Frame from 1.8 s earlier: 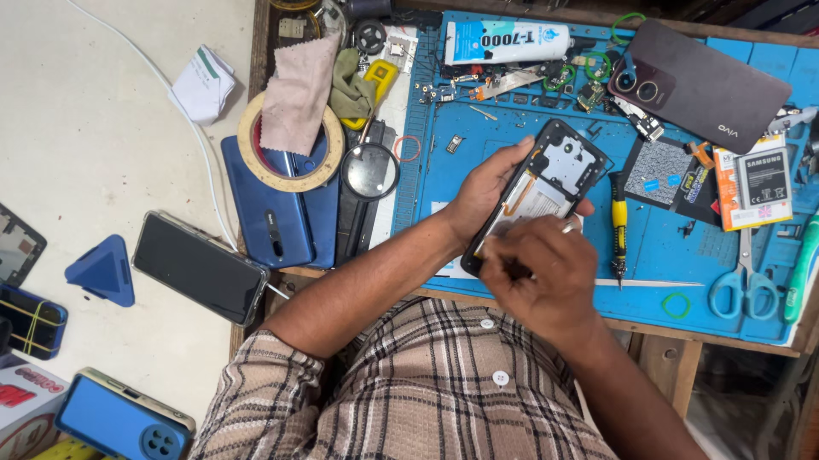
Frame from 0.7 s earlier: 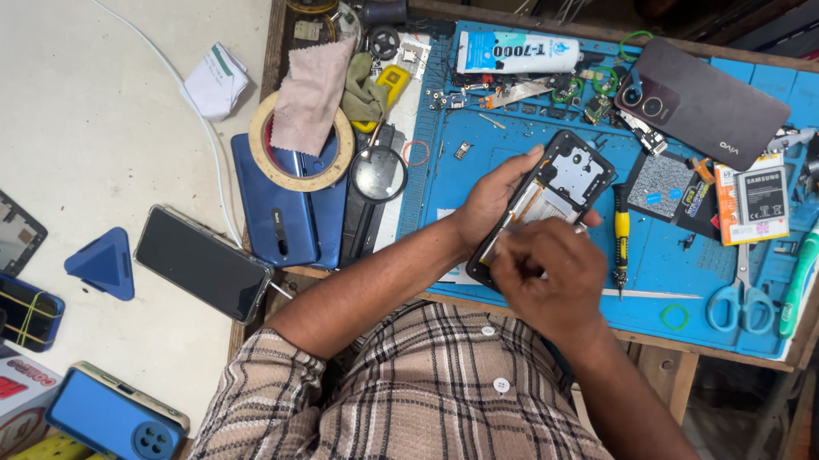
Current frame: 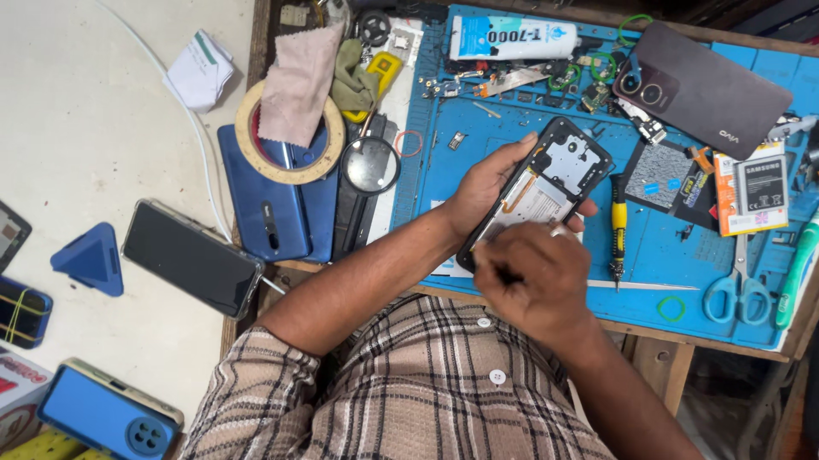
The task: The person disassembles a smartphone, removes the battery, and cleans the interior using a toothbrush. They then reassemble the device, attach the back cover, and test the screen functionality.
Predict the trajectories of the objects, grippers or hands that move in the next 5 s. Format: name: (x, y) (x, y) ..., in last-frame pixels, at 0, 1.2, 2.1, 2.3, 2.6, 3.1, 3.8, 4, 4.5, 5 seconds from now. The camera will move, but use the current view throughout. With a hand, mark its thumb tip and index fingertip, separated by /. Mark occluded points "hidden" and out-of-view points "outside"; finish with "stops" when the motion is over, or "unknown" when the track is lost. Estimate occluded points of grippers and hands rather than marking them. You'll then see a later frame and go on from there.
opened black smartphone: (535, 195) (496, 200) (508, 193) (507, 194) (510, 187) (510, 198) (511, 199) stops
small metal blade: hidden (591, 241) (487, 192) (481, 193) (464, 231) (459, 240) (451, 253) (450, 255) (456, 272) hidden
left hand: (530, 134)/(586, 173) (491, 127)/(558, 162) (503, 120)/(547, 160) (502, 118)/(533, 153) (500, 124)/(543, 148) (506, 123)/(546, 139) (509, 135)/(556, 162) (513, 135)/(559, 166) (525, 143)/(563, 175) (519, 144)/(560, 178)
right hand: (482, 249)/(495, 253) (586, 236)/(594, 229) (484, 201)/(500, 196) (474, 205)/(493, 207) (464, 229)/(480, 235) (462, 216)/(479, 223) (449, 252)/(461, 259) (448, 256)/(460, 263) (449, 272)/(460, 276) (448, 257)/(470, 263)

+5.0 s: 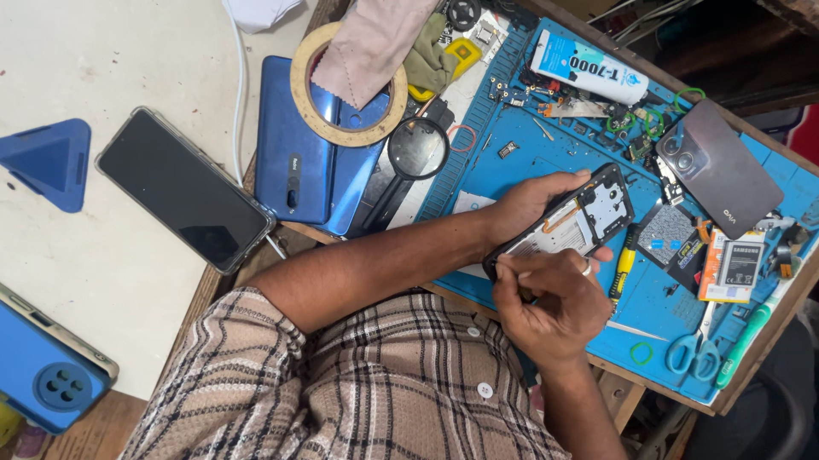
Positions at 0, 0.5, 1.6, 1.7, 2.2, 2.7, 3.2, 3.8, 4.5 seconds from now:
opened black smartphone: (559, 227) (567, 230) (568, 242) (567, 243) (567, 240) (569, 237) (570, 224) (572, 166) (628, 281)
small metal blade: hidden hidden (545, 249) (542, 251) (524, 265) (506, 278) (557, 284) (608, 290) hidden
left hand: (583, 174)/(613, 217) (590, 178)/(616, 226) (588, 186)/(612, 225) (596, 182)/(615, 223) (583, 185)/(615, 226) (582, 179)/(623, 225) (572, 148)/(631, 199) (563, 140)/(609, 104) (538, 440)/(641, 264)
right hand: (504, 262)/(533, 275) (507, 269)/(548, 289) (542, 251)/(572, 275) (540, 254)/(569, 277) (530, 264)/(554, 287) (497, 279)/(527, 304) (653, 286)/(681, 287) (623, 287)/(628, 282) (689, 269)/(665, 250)

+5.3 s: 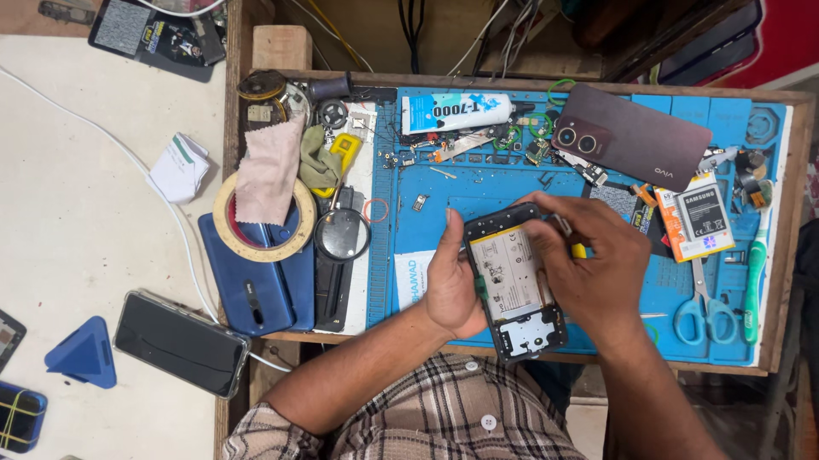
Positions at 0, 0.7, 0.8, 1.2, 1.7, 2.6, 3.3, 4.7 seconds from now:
opened black smartphone: (513, 282) (502, 273) (502, 273) (499, 273) (502, 276) (503, 278) (510, 276) (504, 280)
small metal blade: hidden (580, 209) (578, 208) (562, 212) (517, 217) hidden (481, 243) (485, 240)
left hand: (446, 206)/(535, 216) (434, 214)/(524, 215) (434, 215)/(523, 214) (434, 217)/(521, 216) (442, 225)/(513, 218) (448, 224)/(514, 220) (453, 224)/(514, 216) (448, 229)/(514, 219)
right hand: (540, 218)/(542, 198) (582, 212)/(577, 195) (581, 214)/(579, 191) (575, 212)/(571, 202) (524, 220)/(528, 207) (494, 235)/(498, 232) (487, 240)/(493, 238) (495, 239)/(498, 238)

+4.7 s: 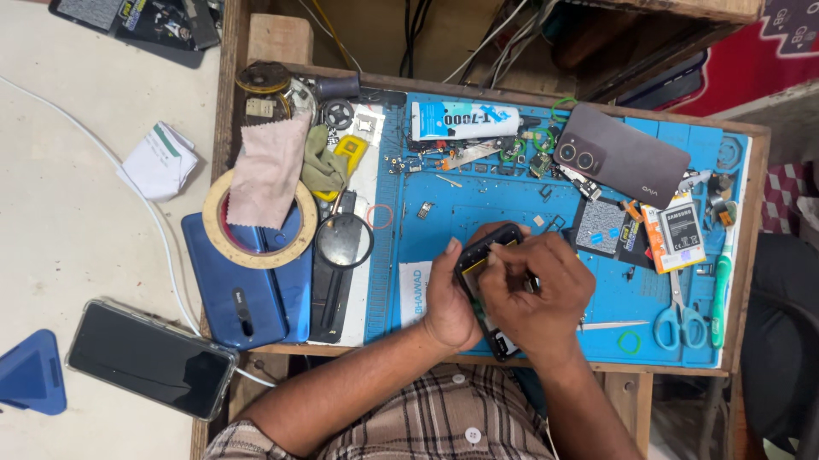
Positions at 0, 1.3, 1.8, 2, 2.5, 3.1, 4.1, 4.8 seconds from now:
opened black smartphone: (504, 290) (504, 289) (521, 275) (529, 276) (541, 310) (511, 284) (497, 267) (489, 268)
small metal blade: (491, 250) (532, 230) (583, 297) (600, 288) (614, 260) (634, 220) (501, 247) (486, 248)
left hand: (450, 236)/(515, 229) (450, 234)/(519, 228) (440, 230)/(514, 211) (455, 240)/(520, 210) (488, 241)/(579, 276) (486, 249)/(563, 259) (469, 220)/(523, 244) (465, 225)/(507, 259)
right hand: (501, 249)/(506, 249) (549, 231)/(553, 238) (594, 302)/(594, 298) (614, 294)/(612, 296) (622, 259)/(632, 260) (642, 219)/(652, 226) (509, 247)/(524, 243) (489, 247)/(504, 248)

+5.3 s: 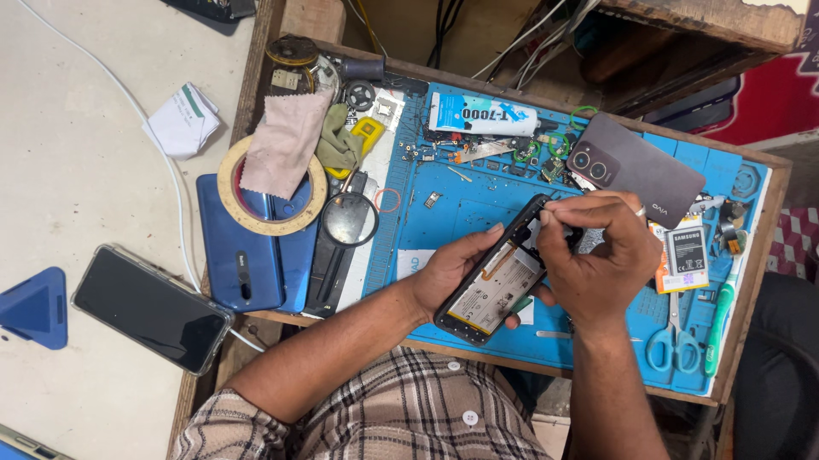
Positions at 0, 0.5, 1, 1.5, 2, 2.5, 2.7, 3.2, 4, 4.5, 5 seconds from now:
opened black smartphone: (509, 271) (509, 272) (509, 266) (502, 255) (501, 248) (506, 251) (507, 248) (505, 243) (475, 190) (538, 218) (545, 200)
small metal blade: (545, 211) (551, 210) (509, 246) (456, 298) hidden hidden hidden (561, 298) (580, 289) stops
green and white toothbrush: (723, 308) (723, 308) (723, 308) (723, 308) (723, 308) (723, 308) (723, 308) (723, 308) (723, 308) outside (556, 213)
left hand: (491, 224)/(545, 246) (494, 224)/(548, 252) (499, 217)/(535, 251) (481, 215)/(529, 241) (485, 203)/(539, 232) (494, 208)/(548, 223) (492, 207)/(538, 233) (480, 190)/(540, 203) (422, 141)/(522, 147) (498, 160)/(590, 175) (502, 136)/(590, 155)
right hand: (547, 209)/(560, 222) (549, 208)/(565, 217) (508, 250)/(523, 254) (465, 291)/(477, 302) (455, 302)/(468, 313) (452, 316)/(458, 325) (459, 316)/(464, 327) (570, 293)/(587, 301) (741, 290)/(756, 290) (783, 325)/(804, 318) (573, 248)/(582, 216)

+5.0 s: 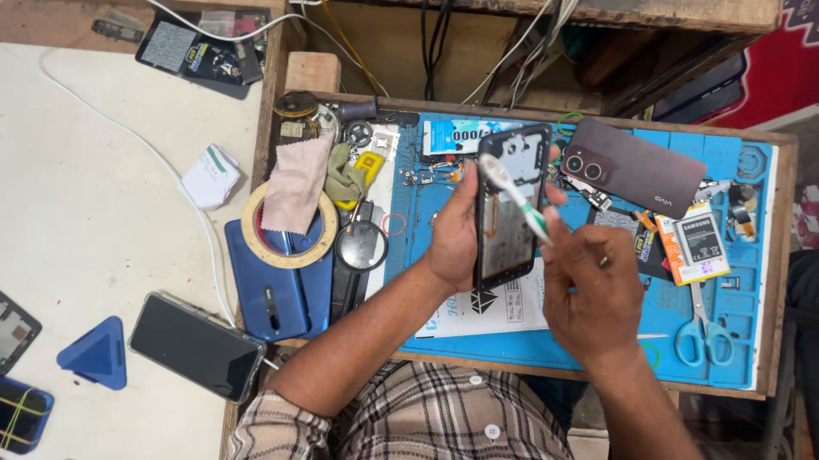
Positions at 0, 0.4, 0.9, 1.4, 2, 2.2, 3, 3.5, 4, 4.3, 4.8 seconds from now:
opened black smartphone: (511, 207) (476, 179) (464, 184) (474, 192) (479, 194) (467, 184) (460, 193) (499, 227) (504, 234) (504, 235) (491, 213)
green and white toothbrush: (534, 220) (512, 298) (613, 276) (570, 272) (503, 298) (551, 337) (599, 260) (568, 191) (595, 213) (687, 189) (603, 311)
left hand: (461, 156)/(545, 162) (404, 141)/(508, 123) (385, 149)/(490, 126) (392, 155)/(511, 133) (410, 154)/(522, 133) (391, 142)/(495, 127) (375, 152)/(490, 125) (438, 166)/(541, 168) (448, 174)/(550, 178) (447, 170)/(552, 179) (431, 160)/(537, 159)
right hand: (551, 250)/(547, 217) (531, 321)/(527, 292) (584, 305)/(585, 300) (589, 301)/(585, 284) (518, 323)/(514, 296) (554, 346)/(558, 326) (602, 293)/(611, 268) (578, 233)/(576, 222) (612, 243)/(614, 220) (666, 214)/(681, 172) (613, 321)/(601, 289)

